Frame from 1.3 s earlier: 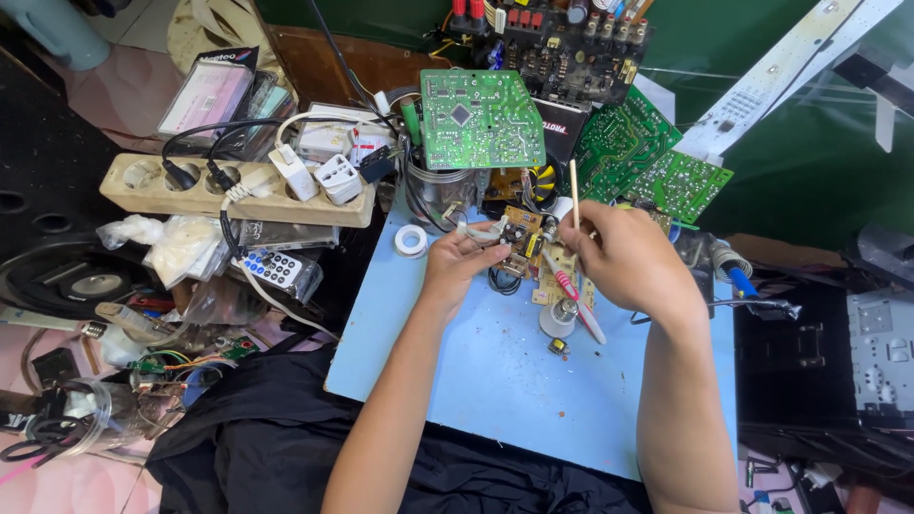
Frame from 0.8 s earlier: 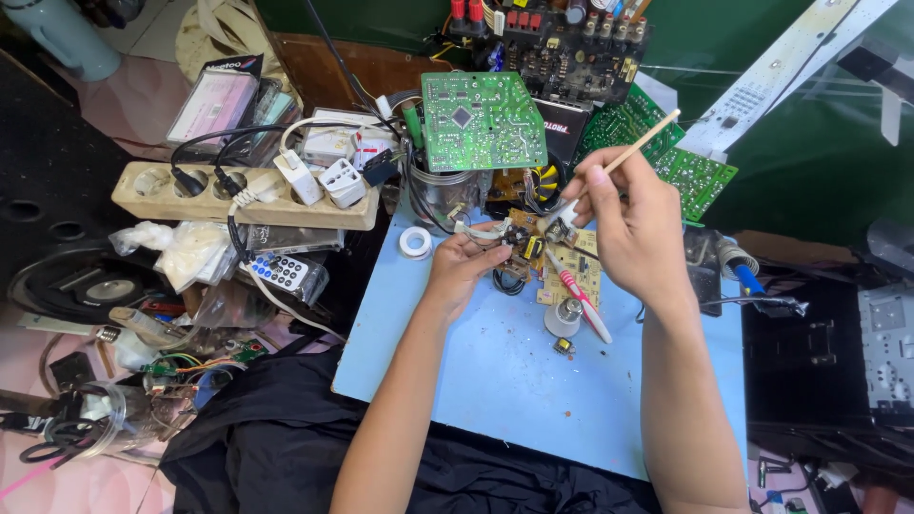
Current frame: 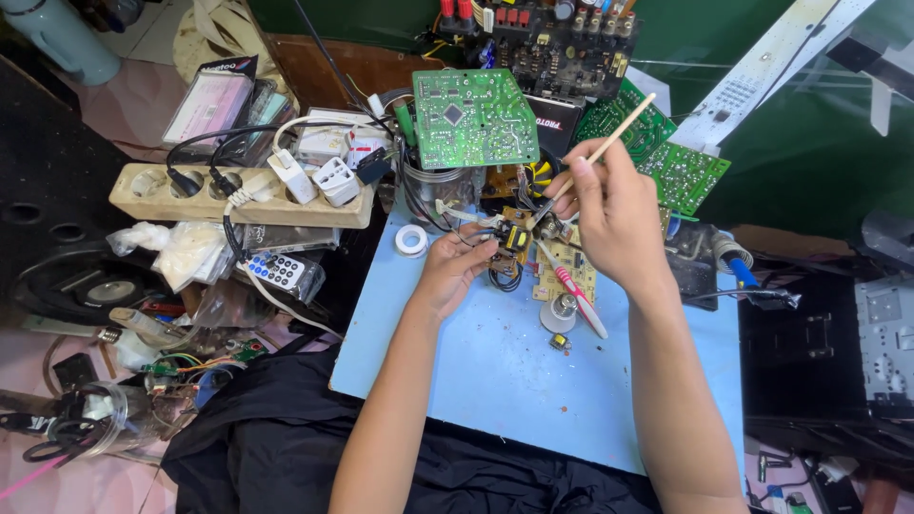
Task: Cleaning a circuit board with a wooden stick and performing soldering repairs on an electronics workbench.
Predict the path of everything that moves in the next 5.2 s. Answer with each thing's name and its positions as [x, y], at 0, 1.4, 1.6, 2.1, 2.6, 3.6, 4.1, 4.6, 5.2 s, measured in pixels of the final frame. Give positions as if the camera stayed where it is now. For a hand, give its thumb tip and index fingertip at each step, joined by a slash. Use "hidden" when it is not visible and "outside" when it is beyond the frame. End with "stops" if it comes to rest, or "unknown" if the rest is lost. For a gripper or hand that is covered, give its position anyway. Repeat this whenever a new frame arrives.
wooden-handled brush: [590, 160] [546, 191] [552, 183] [546, 191] [544, 194] [544, 193] [542, 198] [542, 192] [535, 201]
right hand: [581, 156]/[566, 159] [533, 191]/[526, 200] [536, 189]/[528, 198] [534, 192]/[524, 201] [533, 197]/[527, 208] [531, 194]/[524, 206] [530, 203]/[524, 215] [528, 195]/[521, 204] [528, 204]/[519, 218]

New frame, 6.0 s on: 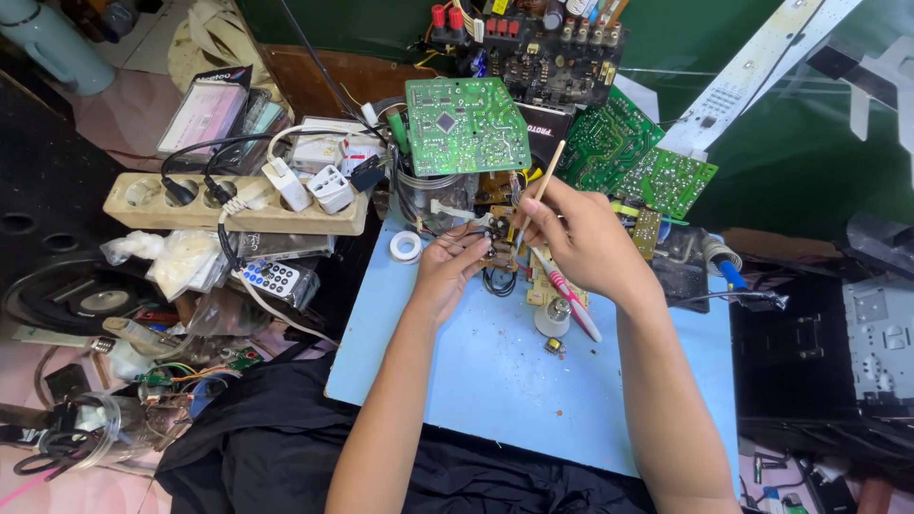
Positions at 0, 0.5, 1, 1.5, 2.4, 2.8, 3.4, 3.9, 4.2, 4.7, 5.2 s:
wooden-handled brush: [536, 200] [541, 194] [535, 199] [525, 205] [524, 211] [530, 201] [537, 201] [522, 196] [515, 204] [518, 204] [547, 193]
small brown circuit board with yellow transformer and wires: [500, 236] [500, 234] [500, 233] [498, 234] [503, 256] [514, 268] [512, 265] [510, 263] [508, 257] [507, 258] [517, 253]
left hand: [487, 243]/[479, 227] [485, 241]/[471, 230] [485, 243]/[474, 230] [486, 243]/[476, 226] [491, 244]/[491, 231] [504, 258]/[499, 238] [500, 256]/[495, 234] [500, 253]/[492, 234] stops
right hand: [525, 199]/[516, 212] [531, 194]/[519, 207] [530, 197]/[518, 207] [520, 204]/[512, 218] [509, 210]/[495, 219] [519, 202]/[505, 209] [518, 204]/[525, 222] [503, 210]/[505, 211] [499, 216]/[496, 216] [499, 214]/[496, 215] [519, 196]/[503, 193]

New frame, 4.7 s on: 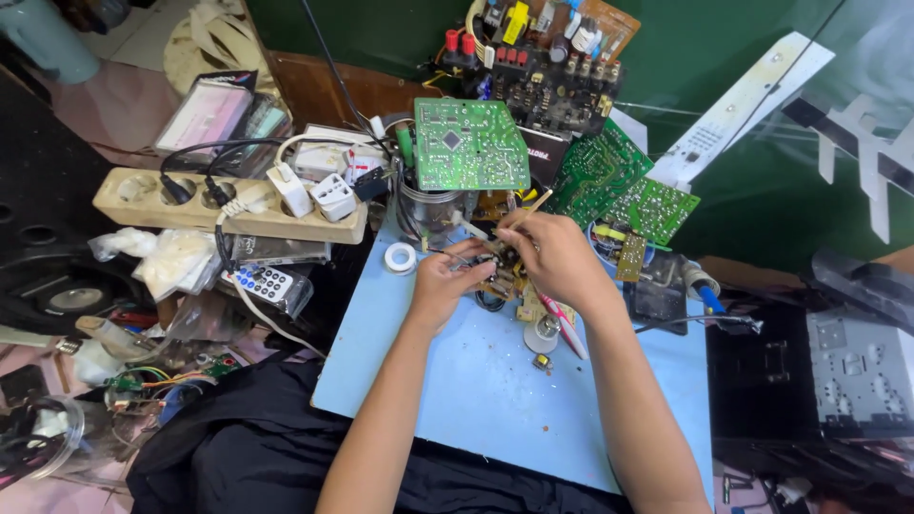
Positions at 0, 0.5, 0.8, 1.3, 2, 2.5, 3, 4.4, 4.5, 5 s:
wooden-handled brush: [517, 223] [547, 214] [554, 218] [564, 205] [546, 201] [545, 202] [544, 202] [547, 204] [552, 201] [545, 204]
right hand: [499, 232]/[495, 233] [521, 216]/[505, 212] [564, 218]/[561, 178] [554, 196]/[549, 179] [535, 200]/[533, 209] [531, 198]/[531, 208] [529, 199]/[528, 207] [531, 197]/[530, 217] [536, 197]/[534, 215] [528, 200]/[527, 215]

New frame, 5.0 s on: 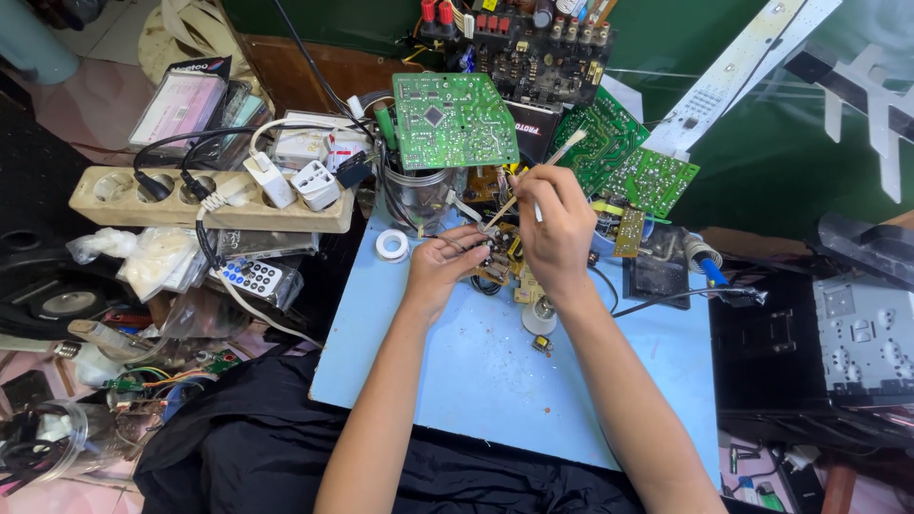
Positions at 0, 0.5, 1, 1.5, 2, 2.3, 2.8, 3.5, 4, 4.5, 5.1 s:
wooden-handled brush: [534, 181] [526, 189] [533, 194] [564, 172] [559, 220] [514, 248] [524, 233] [491, 244] [479, 247] [491, 241] [481, 247]
small brown circuit board with yellow transformer and wires: [503, 254] [500, 254] [503, 253] [507, 255] [506, 261] [498, 277] [502, 277] [490, 279] [481, 275] [484, 280] [481, 283]
left hand: [488, 250]/[478, 228] [490, 252]/[477, 229] [492, 250]/[478, 222] [490, 251]/[482, 227] [489, 253]/[485, 234] [487, 255]/[486, 240] [492, 256]/[494, 241] [485, 255]/[482, 245] [483, 251]/[478, 242] [479, 248]/[480, 246] [476, 250]/[478, 256]
right hand: [516, 178]/[516, 194] [512, 183]/[514, 197] [528, 189]/[525, 175] [568, 172]/[558, 148] [526, 194]/[519, 186] [496, 244]/[496, 232] [501, 232]/[497, 229] [486, 234]/[479, 231] [486, 237]/[475, 233] [474, 235]/[477, 230] [478, 237]/[474, 234]

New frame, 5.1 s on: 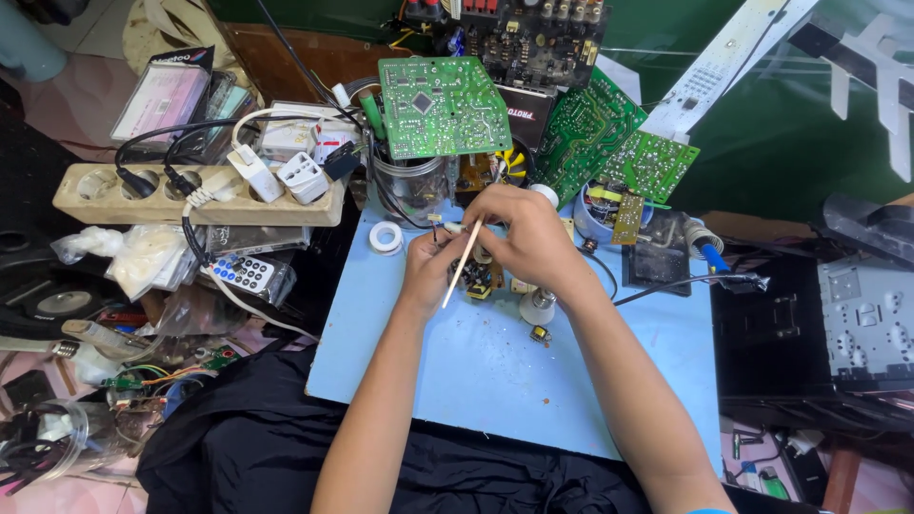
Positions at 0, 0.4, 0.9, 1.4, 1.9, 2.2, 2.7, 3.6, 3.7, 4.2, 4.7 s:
wooden-handled brush: [473, 237] [474, 244] [480, 227] [481, 242] [496, 206] [511, 204] [527, 187] [511, 202] [512, 202] [529, 189] [512, 199]
small brown circuit board with yellow transformer and wires: [474, 274] [477, 274] [482, 270] [478, 273] [483, 268] [480, 264] [477, 255] [476, 260] stops
left hand: [470, 240]/[472, 247] [471, 237]/[473, 242] [483, 235]/[482, 234] [479, 237]/[475, 229] [491, 250]/[484, 238] [491, 242]/[481, 231] [476, 228]/[469, 225] stops
right hand: [470, 227]/[465, 224] [470, 234]/[464, 227] [475, 220]/[473, 209] [483, 236]/[472, 234] [487, 196]/[488, 193] [493, 203]/[490, 168] [497, 202]/[486, 200] [490, 219]/[485, 218] [489, 217]/[484, 216] [508, 206]/[491, 201] [493, 225]/[477, 217]

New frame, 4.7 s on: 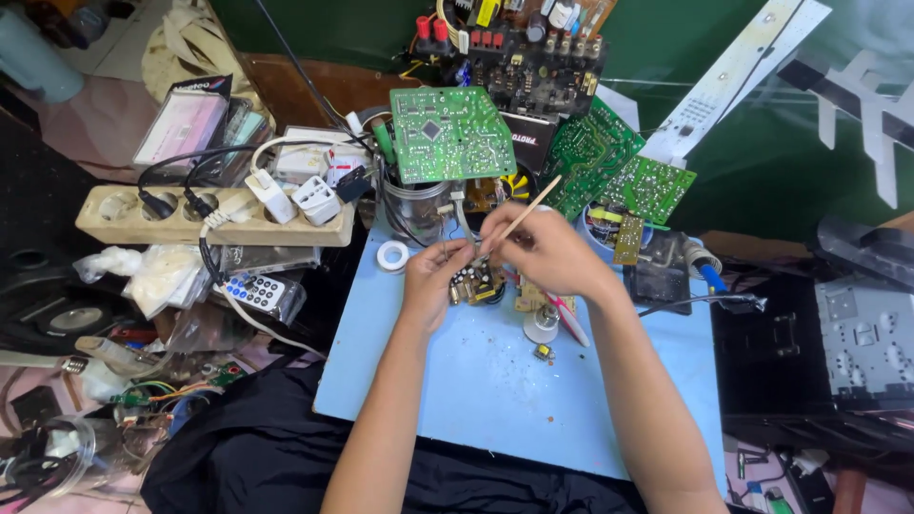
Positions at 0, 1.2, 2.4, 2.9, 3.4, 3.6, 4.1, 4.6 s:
wooden-handled brush: [516, 223] [508, 231] [556, 235] [549, 225] [534, 255] [538, 264] [551, 265] [560, 211]
small brown circuit board with yellow transformer and wires: [476, 281] [492, 285] [457, 265] [475, 261] [460, 261] stops
beige circuit board with green underside: [534, 296] [534, 296] [534, 296] [534, 296] [534, 296] [534, 296] [549, 296] [643, 284]
pink and white toothbrush: [563, 310] [563, 310] [563, 310] [563, 310] [563, 310] [563, 310] [563, 310] [589, 278]
small translucent round bottle: [541, 324] [541, 324] [541, 324] [541, 324] [541, 324] [541, 323] [551, 289] [558, 283]
left hand: [475, 248]/[469, 242] [480, 250]/[480, 245] [463, 240]/[460, 237] [454, 243]/[442, 252] [505, 280]/[501, 281] [516, 285]/[518, 267] [518, 292]/[521, 278] [533, 285]/[521, 273]
right hand: [498, 247]/[482, 240] [499, 256]/[488, 256] [515, 236]/[502, 219] [533, 223]/[528, 240] [514, 301]/[535, 281] [531, 325]/[543, 290] [558, 273]/[564, 253] [565, 235]/[574, 228]

